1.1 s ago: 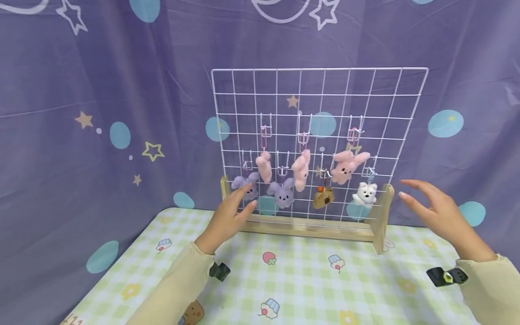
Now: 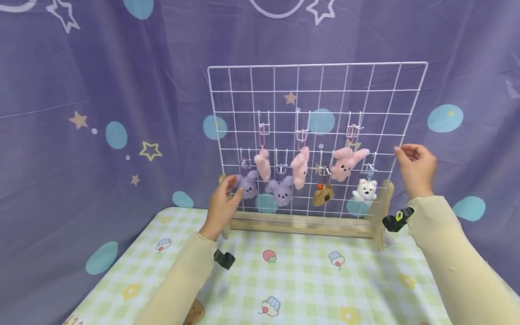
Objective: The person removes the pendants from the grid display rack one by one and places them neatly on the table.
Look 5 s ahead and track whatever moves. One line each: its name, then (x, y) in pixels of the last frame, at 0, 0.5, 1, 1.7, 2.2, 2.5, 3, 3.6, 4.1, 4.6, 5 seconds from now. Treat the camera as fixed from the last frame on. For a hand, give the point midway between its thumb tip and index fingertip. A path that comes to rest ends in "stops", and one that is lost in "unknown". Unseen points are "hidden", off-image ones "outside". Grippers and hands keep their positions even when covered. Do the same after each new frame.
purple plush bunny pendant: (248, 187) (248, 187) (248, 187) (248, 187) (249, 186) (246, 186) (245, 185) (245, 192) (248, 212) (256, 236) (262, 255)
left hand: (234, 182) (233, 173) (232, 169) (235, 164) (234, 165) (234, 163) (231, 162) (232, 168) (237, 188) (244, 211) (253, 233)

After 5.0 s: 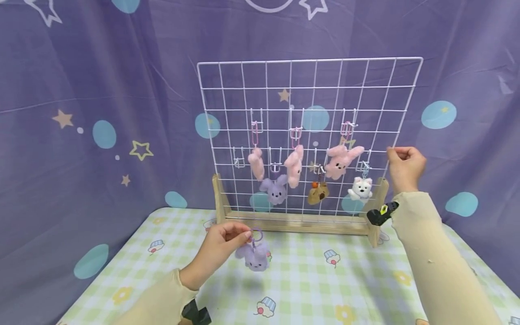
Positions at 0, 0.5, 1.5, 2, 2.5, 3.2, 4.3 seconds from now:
purple plush bunny pendant: (256, 256) (266, 280) (268, 288) (269, 281) (270, 273) stops
left hand: (246, 234) (257, 258) (259, 260) (263, 254) (264, 249) (264, 246) (260, 242)

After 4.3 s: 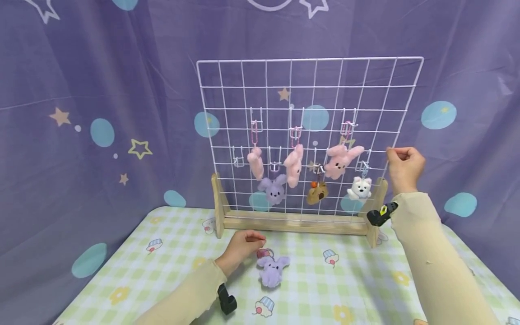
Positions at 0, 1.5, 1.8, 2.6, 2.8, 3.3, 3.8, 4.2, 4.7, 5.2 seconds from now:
pink plush bunny pendant: (256, 163) (256, 163) (256, 163) (255, 163) (257, 163) (250, 160) (247, 160) (252, 172) (263, 198) (276, 229)
left hand: (259, 241) (240, 144) (244, 136) (248, 131) (247, 130) (243, 121) (242, 120) (247, 133) (258, 163) (271, 199)

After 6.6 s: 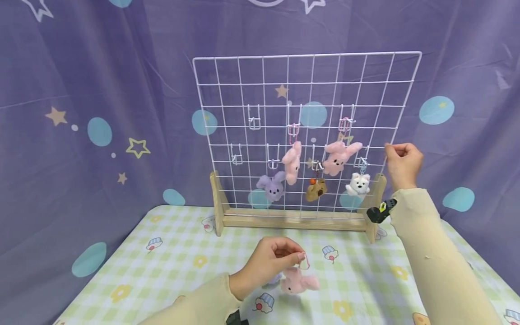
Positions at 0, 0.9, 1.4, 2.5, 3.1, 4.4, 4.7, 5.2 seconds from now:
pink plush bunny pendant: (296, 283) (303, 284) (302, 279) (306, 276) (304, 273) (308, 271) stops
left hand: (299, 256) (302, 256) (302, 248) (309, 241) (299, 238) (282, 176) (280, 152) (282, 136)

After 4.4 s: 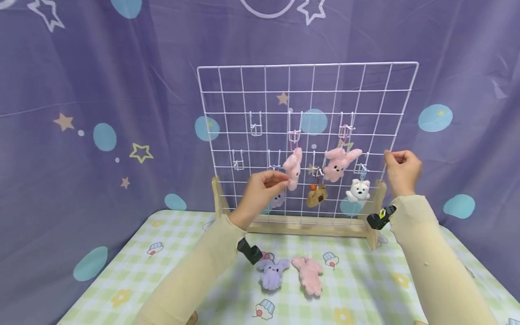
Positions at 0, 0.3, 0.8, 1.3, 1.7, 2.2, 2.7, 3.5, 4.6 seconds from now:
pink plush bunny pendant: (293, 169) (293, 169) (293, 169) (297, 169) (294, 168) (298, 168) (288, 168) (294, 166) (324, 235)
left hand: (283, 182) (281, 158) (283, 142) (288, 140) (288, 140) (292, 140) (286, 135) (289, 132) (323, 202)

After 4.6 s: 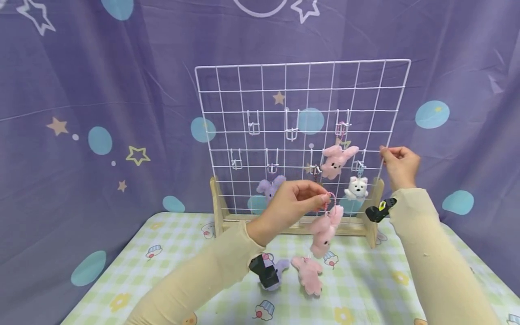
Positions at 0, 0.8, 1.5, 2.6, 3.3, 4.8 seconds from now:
pink plush bunny pendant: (325, 231) (354, 273) (358, 282) (343, 279) stops
left hand: (323, 199) (355, 242) (357, 254) (325, 245) (314, 225) (330, 138)

